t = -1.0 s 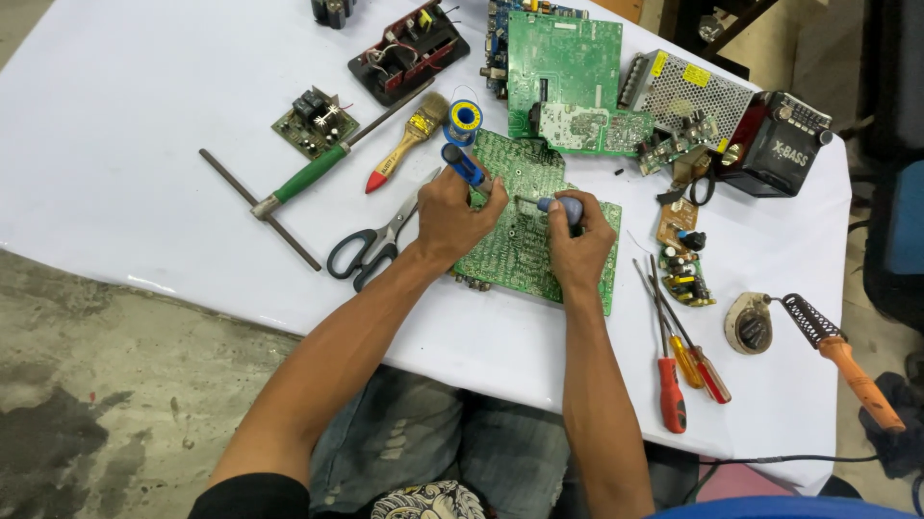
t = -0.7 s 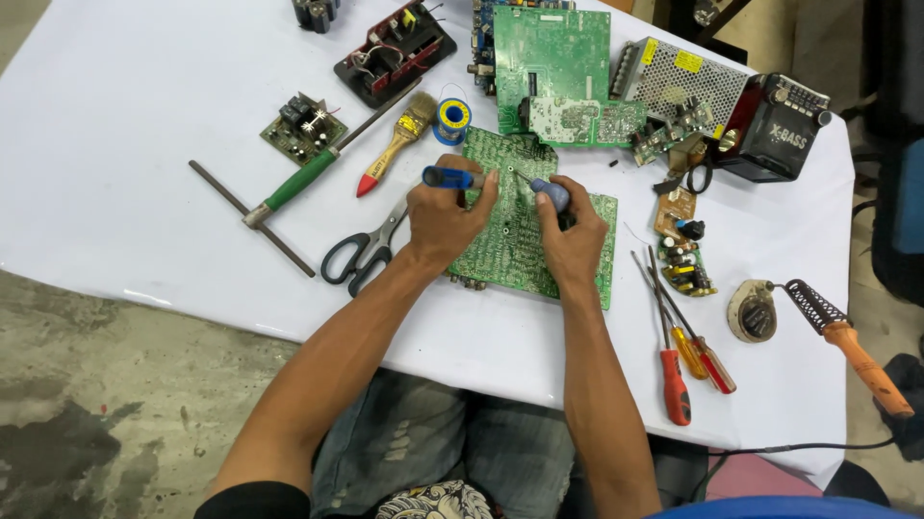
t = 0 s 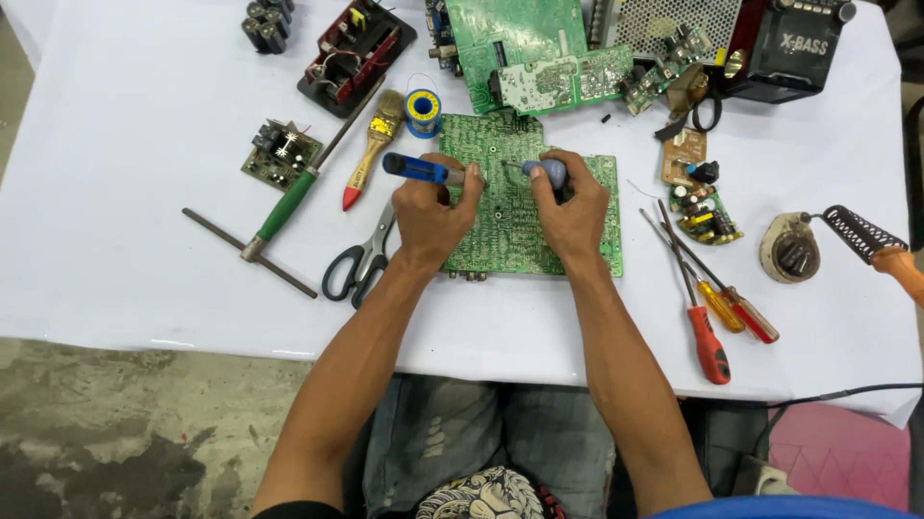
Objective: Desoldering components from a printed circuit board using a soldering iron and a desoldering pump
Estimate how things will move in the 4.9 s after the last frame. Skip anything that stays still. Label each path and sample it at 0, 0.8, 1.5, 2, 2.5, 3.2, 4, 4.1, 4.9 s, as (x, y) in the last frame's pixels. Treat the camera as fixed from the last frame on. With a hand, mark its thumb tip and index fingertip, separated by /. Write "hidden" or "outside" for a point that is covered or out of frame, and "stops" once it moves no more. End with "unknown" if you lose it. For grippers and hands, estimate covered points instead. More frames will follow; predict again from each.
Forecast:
blue and black handled tool: (424, 170) (436, 178) (447, 190) (441, 187) (444, 182) (433, 178) (434, 180) (431, 176) (450, 196)
gray-blue handled screwdriver: (540, 170) (549, 166) (553, 168) (564, 170) (564, 171) (541, 180) (537, 188) (538, 192) (553, 188)
left hand: (475, 167)/(463, 174) (488, 171)/(476, 168) (501, 185)/(493, 178) (493, 174)/(482, 165) (504, 191)/(492, 183) (483, 173)/(472, 181) (481, 169)/(470, 176) (482, 172)/(470, 175) (501, 187)/(485, 190)
right hand: (536, 172)/(540, 160) (544, 168)/(548, 156) (545, 168)/(552, 157) (563, 167)/(567, 162) (561, 168)/(564, 160) (533, 184)/(532, 169) (525, 185)/(527, 177) (525, 187)/(526, 180) (547, 180)/(547, 180)

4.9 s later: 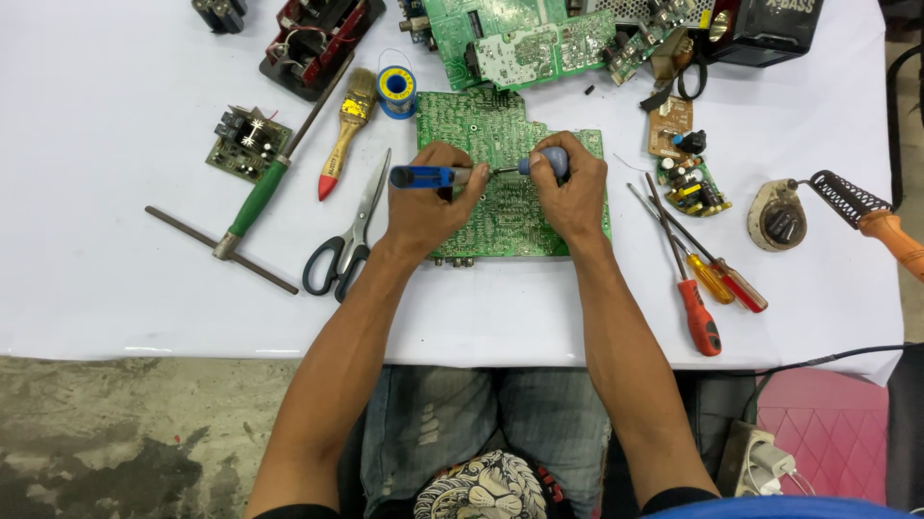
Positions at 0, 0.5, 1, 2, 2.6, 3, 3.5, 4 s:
blue and black handled tool: (435, 177) (431, 173) (434, 175) (432, 170) (409, 165) (422, 167) (425, 168) (430, 171)
gray-blue handled screwdriver: (540, 164) (553, 161) (554, 159) (546, 149) (510, 151) (514, 146) (509, 152) (504, 155)
left hand: (487, 165)/(471, 170) (486, 161)/(470, 163) (490, 166)/(474, 160) (484, 161)/(465, 158) (453, 136)/(435, 137) (459, 142)/(447, 142) stops
right hand: (534, 156)/(534, 156) (547, 150)/(548, 153) (549, 146)/(549, 150) (540, 146)/(542, 138) (502, 164)/(509, 132) (509, 159)/(517, 125) (501, 166)/(510, 134) (492, 172)/(499, 138)

